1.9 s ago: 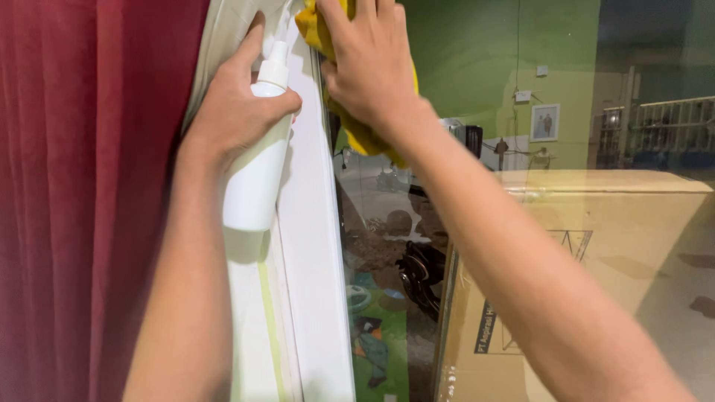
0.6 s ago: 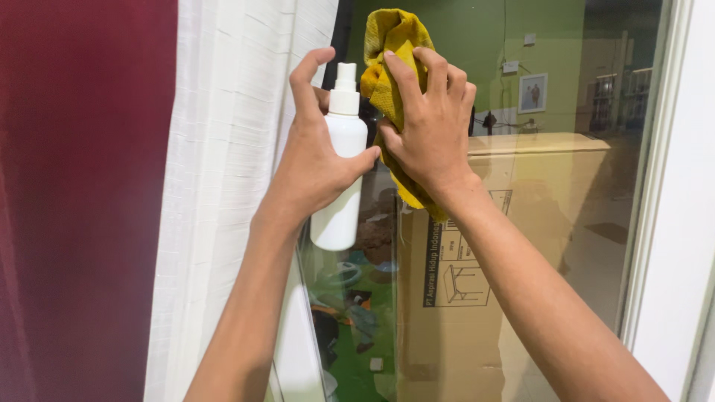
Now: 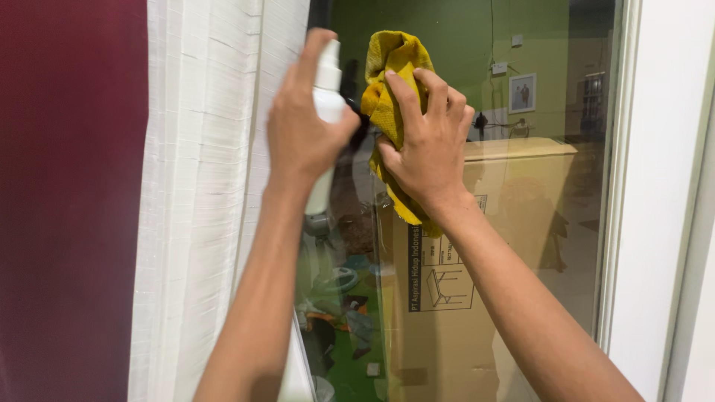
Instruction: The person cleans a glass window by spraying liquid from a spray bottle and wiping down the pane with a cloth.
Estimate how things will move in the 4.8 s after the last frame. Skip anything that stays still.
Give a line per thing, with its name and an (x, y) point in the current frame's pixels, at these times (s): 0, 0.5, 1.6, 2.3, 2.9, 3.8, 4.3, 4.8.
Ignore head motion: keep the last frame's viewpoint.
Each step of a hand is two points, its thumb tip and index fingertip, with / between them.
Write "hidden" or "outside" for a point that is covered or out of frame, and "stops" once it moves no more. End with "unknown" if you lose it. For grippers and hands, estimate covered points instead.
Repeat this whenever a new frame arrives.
white spray bottle: (323, 128) (268, 127) (205, 179) (194, 179) (200, 171) (191, 169) (181, 177) (190, 176)
yellow cloth: (402, 125) (425, 115) (426, 124) (384, 110) (293, 143) (418, 95) (331, 108) (269, 127)
sheer white curtain: (207, 156) (187, 142) (143, 125) (123, 132) (128, 135) (120, 138) (113, 134) (123, 129)
left hand: (344, 112)/(329, 39) (285, 108)/(279, 42) (236, 156)/(200, 79) (220, 141)/(175, 78) (223, 133)/(183, 75) (207, 132)/(180, 84) (197, 138)/(160, 84) (215, 140)/(186, 67)
right hand: (386, 139)/(392, 75) (403, 136)/(414, 73) (411, 142)/(420, 80) (365, 116)/(380, 55) (284, 148)/(263, 101) (407, 84)/(423, 23) (316, 104)/(317, 47) (254, 134)/(235, 82)

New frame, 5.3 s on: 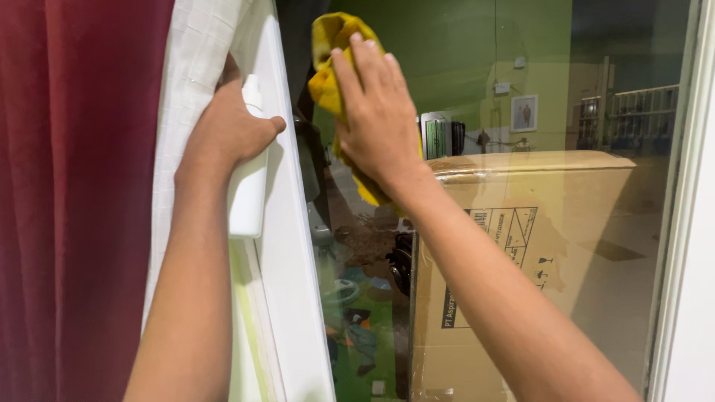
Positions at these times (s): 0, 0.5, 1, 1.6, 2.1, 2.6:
yellow cloth: (357, 103) (456, 82) (342, 85) (357, 52) (351, 58) (346, 65)
sheer white curtain: (179, 112) (185, 116) (183, 108) (174, 111) (182, 111) (192, 122)
left hand: (283, 125)/(267, 78) (285, 123)/(242, 62) (283, 122)/(269, 93) (275, 117)/(224, 54) (280, 115)/(229, 49) (289, 113)/(249, 50)
right hand: (348, 105)/(340, 49) (445, 75)/(476, 6) (325, 96)/(324, 29) (349, 46)/outside unknown

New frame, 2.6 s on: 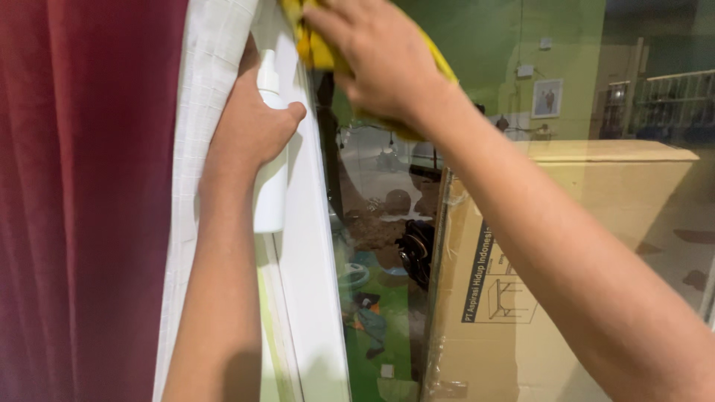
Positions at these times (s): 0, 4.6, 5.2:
white spray bottle: (270, 159) (252, 161) (254, 165)
yellow cloth: (363, 50) (385, 71) (406, 48)
sheer white curtain: (195, 112) (177, 119) (182, 121)
left hand: (300, 104)/(257, 33) (286, 117)/(239, 32) (286, 124)/(245, 40)
right hand: (342, 64)/(311, 11) (326, 107)/(305, 53) (374, 65)/(367, 9)

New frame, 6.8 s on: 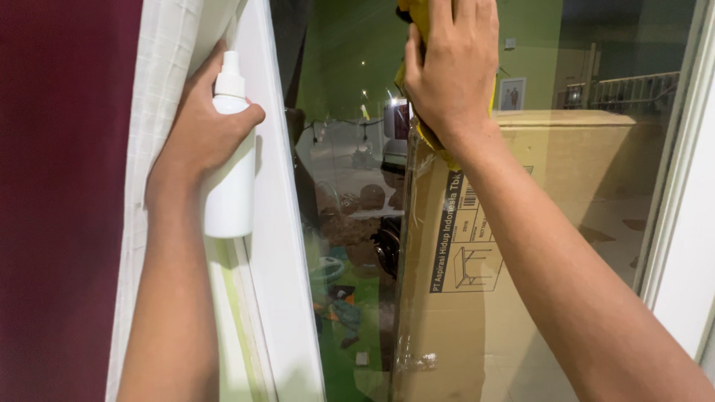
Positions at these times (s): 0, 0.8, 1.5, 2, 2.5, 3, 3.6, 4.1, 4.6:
white spray bottle: (231, 156) (211, 170) (215, 174) (235, 177) (235, 176) (214, 182) (469, 157) (506, 156) (605, 154)
yellow cloth: (441, 61) (326, 149) (369, 101) (404, 62) (362, 64) (563, 65) (520, 81) (544, 86) (506, 96)
sheer white curtain: (152, 112) (124, 129) (125, 128) (151, 129) (157, 134) (140, 134) (257, 192) stops
left hand: (257, 113)/(223, 35) (243, 129)/(214, 54) (242, 132)/(226, 66) (261, 136)/(247, 85) (263, 135)/(247, 80) (232, 129)/(227, 117) (497, 83)/(488, 95) (538, 79)/(510, 95) (536, 94)/(530, 46)
right hand: (418, 37)/outside (321, 176)/(284, 138) unknown

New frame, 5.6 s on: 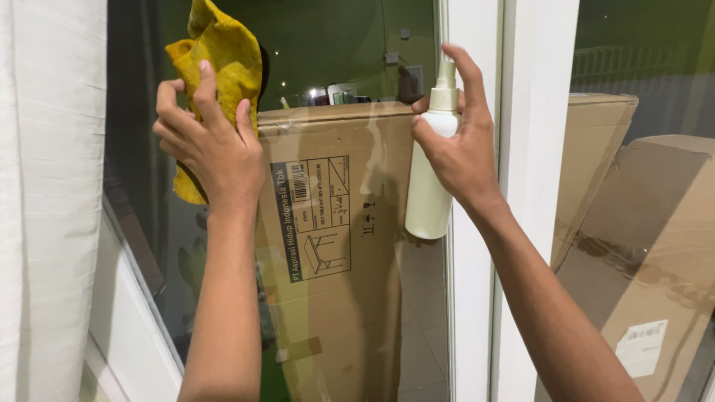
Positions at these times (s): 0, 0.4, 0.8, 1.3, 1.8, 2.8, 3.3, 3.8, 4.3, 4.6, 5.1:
white spray bottle: (433, 159) (416, 167) (481, 193) (443, 224) (457, 228) (489, 228) (484, 228) (472, 207) (475, 183) (472, 186) (471, 187)
yellow cloth: (218, 95) (200, 127) (195, 132) (216, 168) (244, 178) (375, 195) (422, 194) (337, 173) (216, 150) (230, 144) (409, 141)
left hand: (242, 110)/(209, 75) (229, 139)/(187, 108) (225, 144)/(185, 117) (238, 189)/(199, 157) (259, 203)/(238, 163) (392, 210)/(383, 180) (427, 208)/(441, 177) (339, 188)/(350, 148) (235, 164)/(214, 125) (251, 157)/(231, 119) (416, 167)/(428, 119)
right hand: (412, 121)/(442, 54) (394, 123)/(409, 75) (475, 153)/(500, 117) (426, 187)/(459, 137) (438, 196)/(473, 146) (479, 195)/(510, 151) (476, 199)/(502, 151) (452, 182)/(470, 160) (461, 152)/(474, 145) (458, 156)/(469, 146) (460, 157)/(468, 148)

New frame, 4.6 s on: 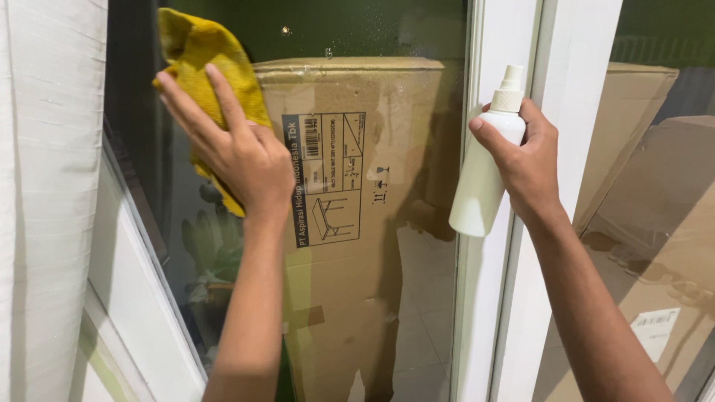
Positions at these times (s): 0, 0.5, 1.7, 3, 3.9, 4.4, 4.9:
white spray bottle: (487, 159) (485, 160) (486, 156) (463, 157) (440, 151) (441, 160) (414, 152)
yellow cloth: (214, 103) (417, 106) (333, 31) (338, 60) (117, 49) (269, 31) (277, 38)
left hand: (239, 121)/(214, 72) (423, 138)/(441, 79) (350, 53)/outside (344, 92)/(358, 30) (149, 77)/(118, 13) (291, 61)/outside (290, 78)/(308, 21)
right hand: (473, 123)/(485, 113) (475, 124)/(484, 116) (479, 114)/(484, 109) (443, 126)/(473, 107) (422, 124)/(447, 103) (422, 133)/(445, 110) (396, 126)/(421, 102)

